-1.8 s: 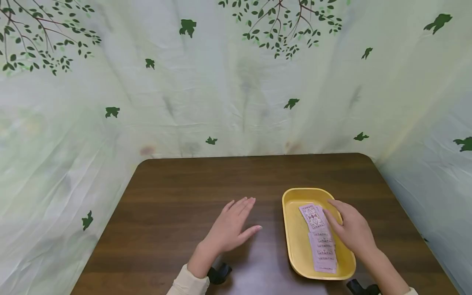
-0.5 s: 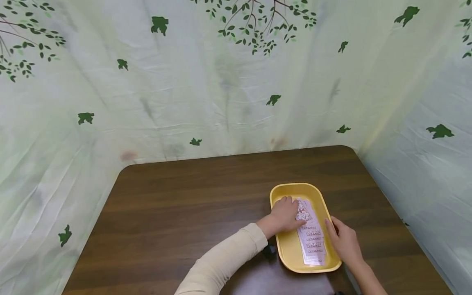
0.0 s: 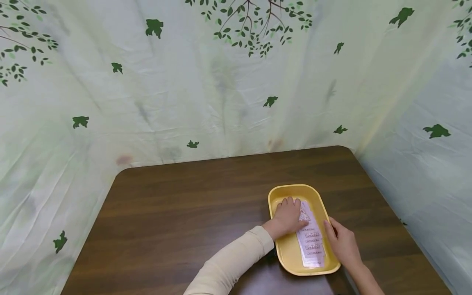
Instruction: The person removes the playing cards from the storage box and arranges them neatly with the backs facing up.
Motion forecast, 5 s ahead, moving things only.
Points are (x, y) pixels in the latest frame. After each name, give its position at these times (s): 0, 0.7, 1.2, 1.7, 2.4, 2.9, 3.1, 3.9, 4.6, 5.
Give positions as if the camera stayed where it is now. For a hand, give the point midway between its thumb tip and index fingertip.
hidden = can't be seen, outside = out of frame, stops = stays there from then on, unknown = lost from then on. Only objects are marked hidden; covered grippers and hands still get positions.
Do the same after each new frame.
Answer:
pink-backed playing card: (299, 212) (297, 211) (298, 209) (301, 208) (297, 195) (253, 200) (251, 204) stops
left hand: (296, 213) (294, 214) (299, 212) (301, 213) (296, 199) (253, 203) (252, 207) (251, 205) (253, 202) (265, 189)

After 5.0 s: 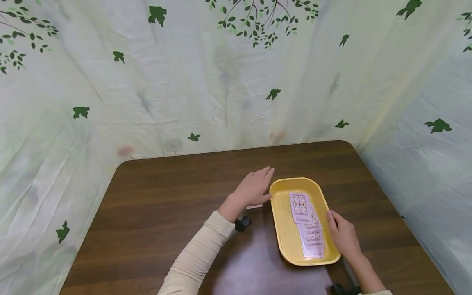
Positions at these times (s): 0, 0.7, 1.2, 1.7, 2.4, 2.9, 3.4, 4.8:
pink-backed playing card: (299, 205) (299, 205) (299, 205) (298, 205) (297, 210) (298, 209) (301, 209) (278, 186)
left hand: (267, 183) (299, 208) (299, 209) (297, 210) (296, 210) (298, 211) (303, 208) (277, 191)

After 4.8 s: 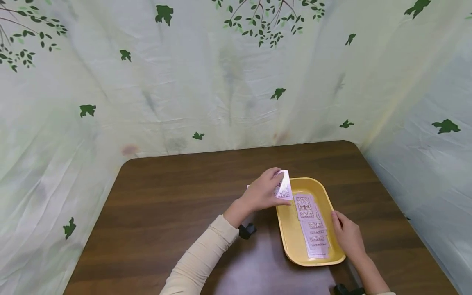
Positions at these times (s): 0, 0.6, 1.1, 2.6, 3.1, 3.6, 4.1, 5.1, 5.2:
pink-backed playing card: (282, 186) (241, 201) (237, 199) stops
left hand: (281, 190) (240, 203) (236, 202) (264, 182) (295, 202) (302, 205) (303, 208) (307, 210) (307, 210)

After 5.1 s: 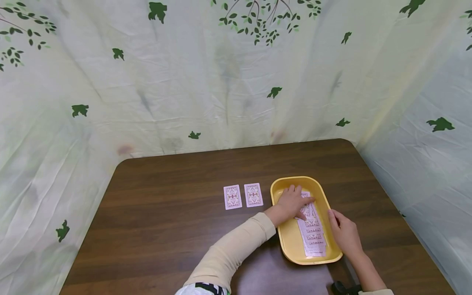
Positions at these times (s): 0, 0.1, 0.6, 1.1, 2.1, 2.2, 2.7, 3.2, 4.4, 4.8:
pink-backed playing card: (302, 205) (303, 204) (304, 203) (307, 201) (237, 195) (231, 195) (213, 202) stops
left hand: (304, 209) (304, 209) (305, 209) (304, 202) (235, 198) (229, 198) (211, 202) stops

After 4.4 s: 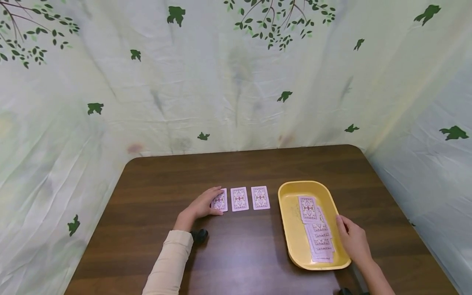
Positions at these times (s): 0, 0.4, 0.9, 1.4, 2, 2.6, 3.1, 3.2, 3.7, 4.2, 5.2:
left hand: (217, 201) (217, 202) (236, 183) (284, 186) (302, 209) (311, 201) (314, 213) (313, 210) stops

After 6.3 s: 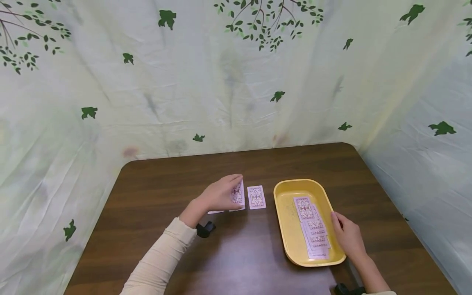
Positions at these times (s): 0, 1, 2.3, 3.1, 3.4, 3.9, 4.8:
pink-backed playing card: (236, 192) (194, 206) stops
left hand: (235, 191) (193, 204) (195, 200) (285, 196) (298, 203) (302, 209) (307, 210)

